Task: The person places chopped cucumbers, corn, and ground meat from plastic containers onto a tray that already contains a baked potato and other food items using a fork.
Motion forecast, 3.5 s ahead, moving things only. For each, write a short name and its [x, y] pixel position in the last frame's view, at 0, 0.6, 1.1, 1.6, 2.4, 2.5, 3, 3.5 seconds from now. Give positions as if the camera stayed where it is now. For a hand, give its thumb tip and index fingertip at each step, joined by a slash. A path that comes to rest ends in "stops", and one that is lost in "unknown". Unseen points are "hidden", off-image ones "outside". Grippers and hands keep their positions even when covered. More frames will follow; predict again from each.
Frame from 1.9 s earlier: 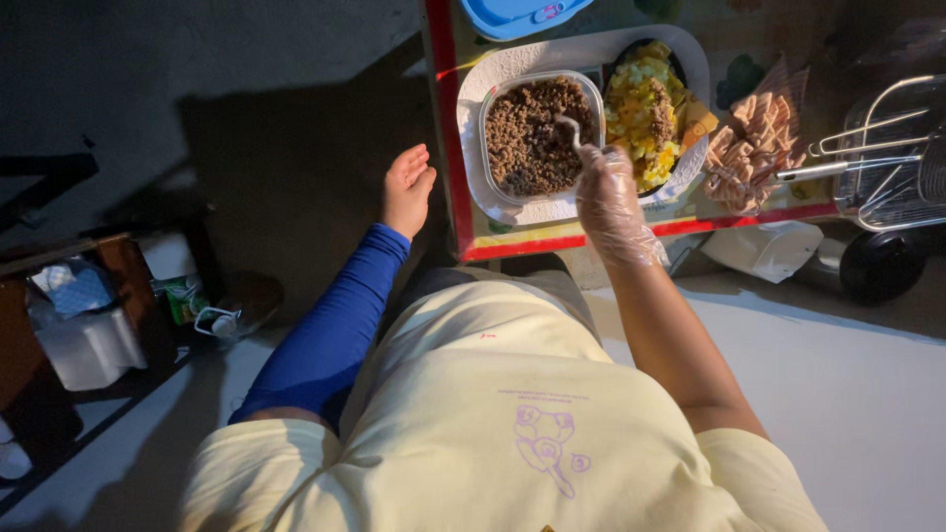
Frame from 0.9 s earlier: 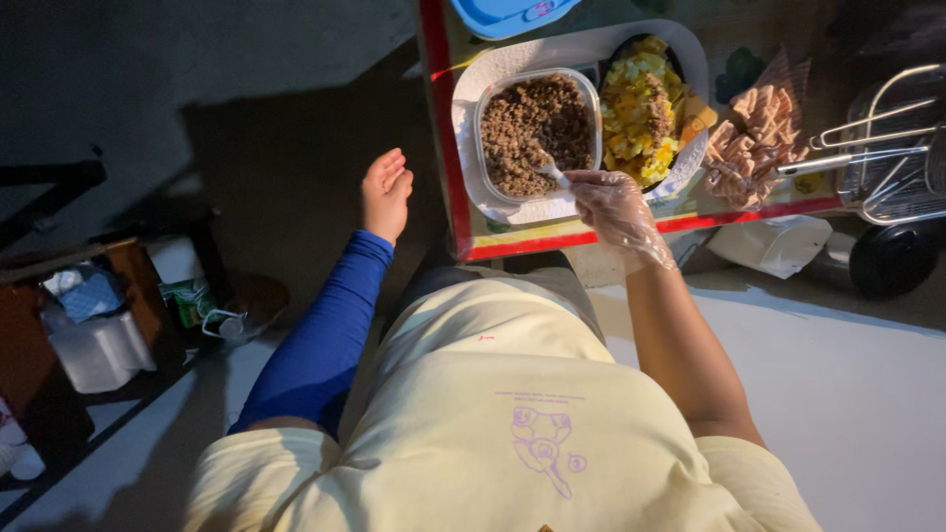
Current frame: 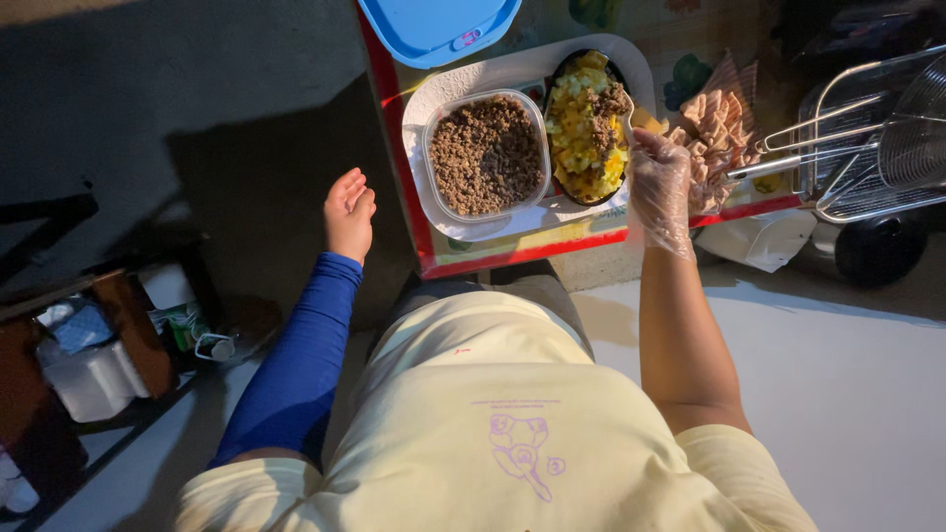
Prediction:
white plastic fork: [628, 121] [635, 142] [635, 172] [634, 179] [556, 166] [535, 163] [490, 178] [504, 178]
left hand: [369, 191]/[357, 171] [372, 187]/[361, 166] [377, 180]/[367, 157] [378, 179]/[370, 157] [398, 177]/[392, 155] [401, 178]/[395, 156] [377, 184]/[369, 160] [355, 171]/[344, 149]
right hand: [632, 146]/[626, 135] [636, 180]/[635, 165] [630, 210]/[634, 193] [631, 219]/[635, 198] [581, 196]/[570, 185] [558, 187]/[546, 177] [504, 182]/[496, 179] [512, 185]/[506, 183]

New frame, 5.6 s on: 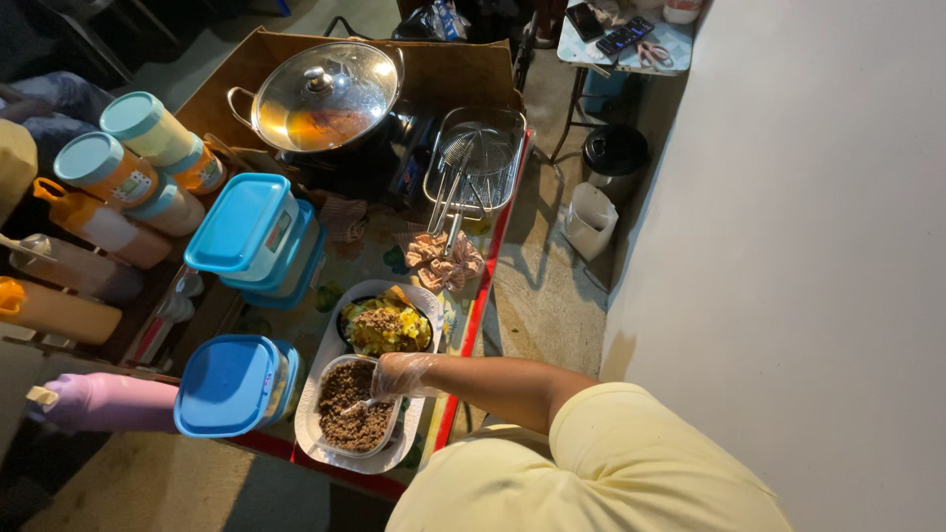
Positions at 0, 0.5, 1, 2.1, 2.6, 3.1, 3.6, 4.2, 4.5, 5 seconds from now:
white plastic fork: [359, 405] [364, 398] [373, 393] [388, 389] [368, 359] [349, 331] [320, 326] [312, 341] [335, 335] [372, 364]
right hand: [376, 395]/[385, 399] [382, 392]/[384, 394] [389, 388]/[388, 388] [406, 385]/[401, 385] [387, 353]/[377, 351] [356, 328]/[357, 329] [345, 325]/[336, 326] [339, 331]/[325, 337] [369, 330]/[355, 334] [389, 358]/[379, 362]

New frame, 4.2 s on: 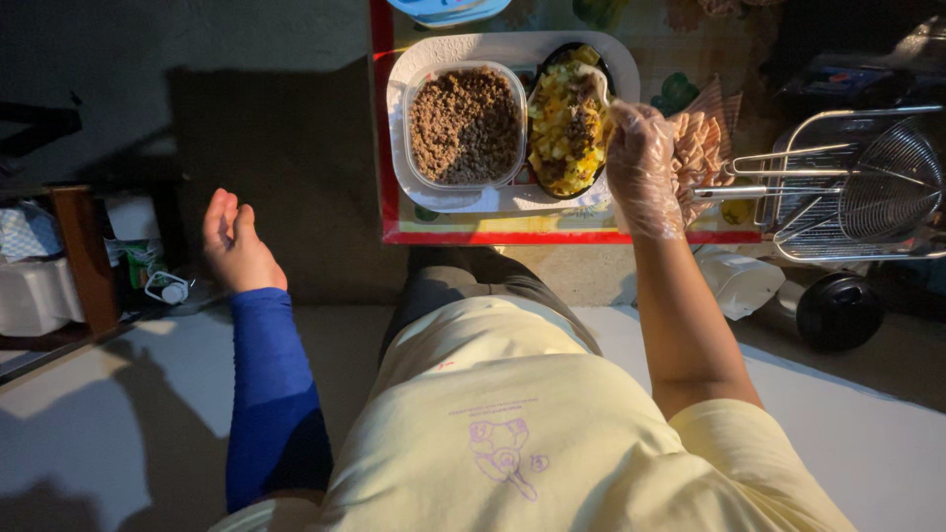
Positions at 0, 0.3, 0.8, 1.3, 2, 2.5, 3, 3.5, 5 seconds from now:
white plastic fork: [602, 89] [611, 114] [578, 170] [550, 166] [533, 190] [576, 193] [624, 190] [634, 184] [625, 147]
left hand: [244, 208]/[220, 190] [250, 199]/[226, 181] [281, 156]/[257, 133] [310, 141]/[293, 111] [300, 108]/[286, 76] [305, 103]/[292, 70] [310, 97]/[299, 62] [318, 99]/[307, 64] [332, 131]/[317, 103]
right hand: [622, 121]/[613, 106] [626, 155]/[620, 141] [591, 188]/[583, 178] [562, 187]/[553, 183] [543, 211]/[540, 202] [583, 214]/[581, 201] [620, 213]/[625, 198] [627, 209]/[633, 196] [632, 198]/[632, 177]

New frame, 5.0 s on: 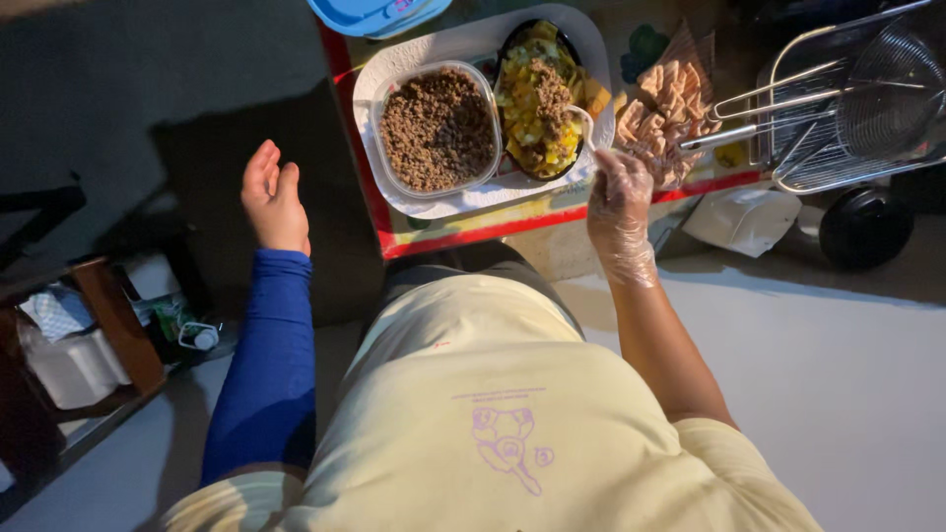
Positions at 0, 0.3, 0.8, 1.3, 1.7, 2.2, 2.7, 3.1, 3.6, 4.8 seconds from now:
white plastic fork: [587, 127] [575, 138] [564, 116] [484, 144] [479, 165] [521, 172] [557, 162] [607, 152] [586, 99] [620, 76]
left hand: [292, 167]/[272, 143] [287, 169]/[266, 146] [288, 168]/[267, 144] [291, 166]/[273, 142] [287, 162]/[271, 137] [289, 151]/[273, 124] [294, 149]/[279, 121] [289, 156]/[272, 129] stops
right hand: [605, 178]/[599, 157] [597, 186]/[587, 164] [585, 173]/[576, 152] [512, 171]/[500, 160] [494, 179]/[491, 176] [543, 196]/[538, 186] [578, 187]/[575, 176] [617, 173]/[616, 162] [600, 136]/[597, 125] [632, 125]/[627, 104]

